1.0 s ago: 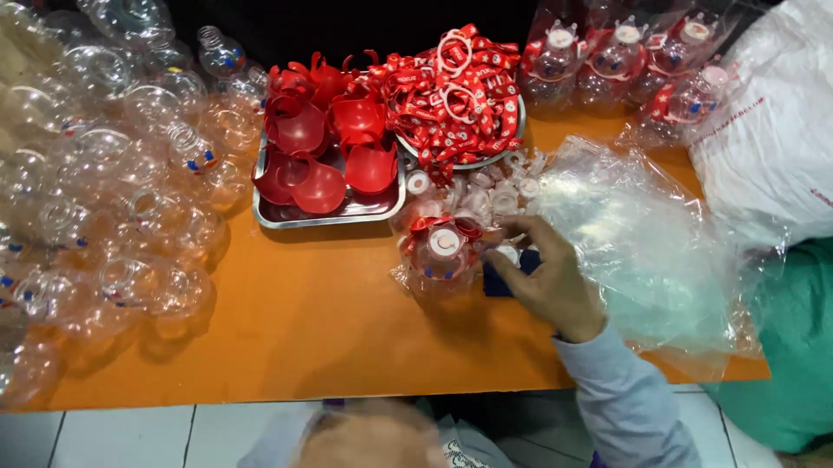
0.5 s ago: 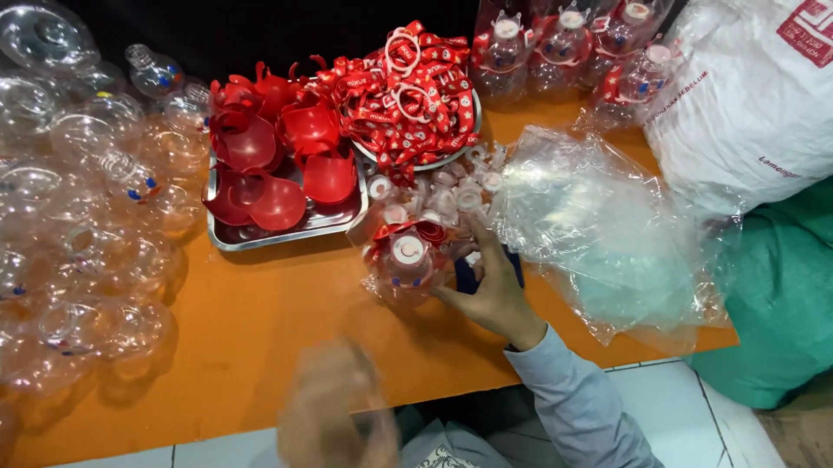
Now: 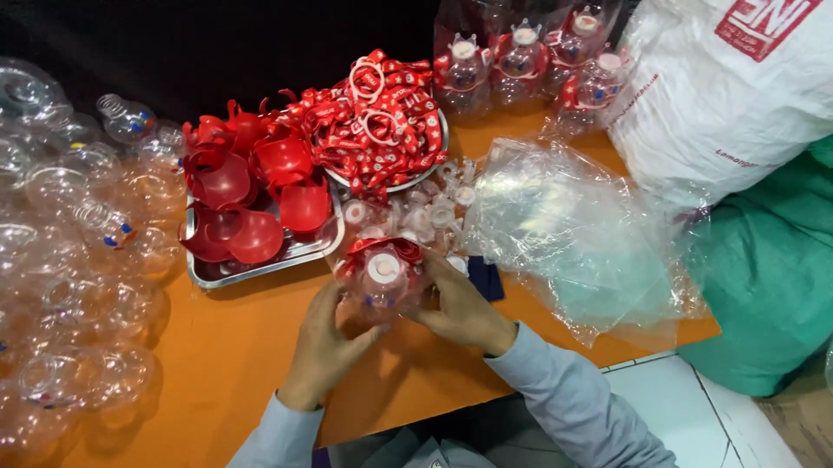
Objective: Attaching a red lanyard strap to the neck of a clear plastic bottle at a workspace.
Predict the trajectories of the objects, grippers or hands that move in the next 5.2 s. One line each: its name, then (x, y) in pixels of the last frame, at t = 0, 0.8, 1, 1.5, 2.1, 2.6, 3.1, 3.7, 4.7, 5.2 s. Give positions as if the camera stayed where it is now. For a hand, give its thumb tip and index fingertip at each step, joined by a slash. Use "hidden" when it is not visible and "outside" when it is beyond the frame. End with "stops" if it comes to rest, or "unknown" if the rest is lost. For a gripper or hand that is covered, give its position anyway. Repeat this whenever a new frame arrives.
bagged bottle with red strap and white cap: (383, 281) (535, 89) (532, 98) (531, 95) (567, 95) stops
clear uncapped plastic bottle: hidden hidden hidden hidden hidden outside outside (28, 245) (307, 441) outside
left hand: (392, 326)/(357, 274) (543, 130)/(508, 84) (538, 143)/(514, 97) (527, 142)/(492, 93) (357, 232)/(363, 234) (286, 330)/(284, 324) (69, 397)/(46, 387) (21, 239)/(2, 260) (260, 371)/(219, 307) (460, 454)/(455, 394)
right hand: (389, 304)/(395, 254) (547, 108)/(564, 73) (546, 116)/(556, 83) (544, 134)/(562, 105) (380, 228)/(375, 223) (290, 320)/(303, 319) (159, 307)/(169, 299) (41, 243)/(68, 208) (354, 322)/(293, 287) (427, 350)/(402, 344)

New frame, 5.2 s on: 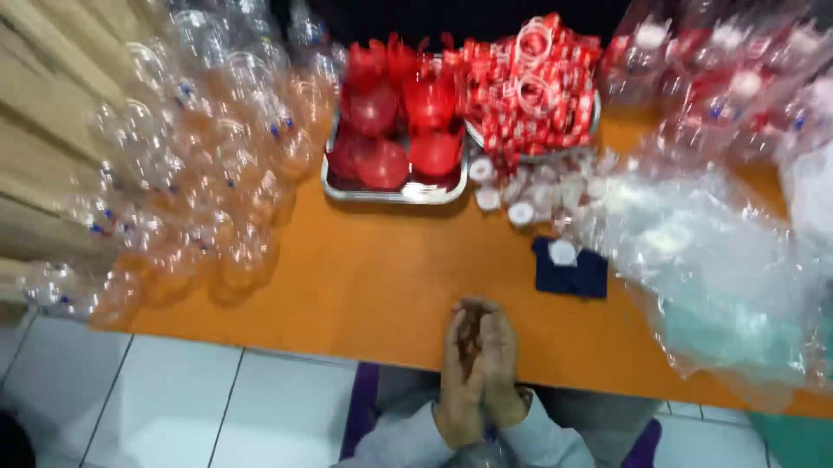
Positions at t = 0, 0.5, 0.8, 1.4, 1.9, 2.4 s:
clear uncapped plastic bottle: (482, 455) (502, 440) (497, 277) (509, 228) (501, 214) (503, 219)
small translucent plastic cap piece: hidden hidden hidden hidden (594, 222) (573, 227)
left hand: (488, 413)/(498, 364) (528, 453)/(518, 383) (500, 253)/(493, 195) (529, 249)/(500, 196) (520, 240)/(491, 174) (525, 244)/(501, 178)
right hand: (489, 314)/(465, 302) (548, 322)/(511, 312) (513, 295)/(499, 244) (504, 251)/(529, 183) (577, 212)/(599, 180) (561, 214)/(565, 206)

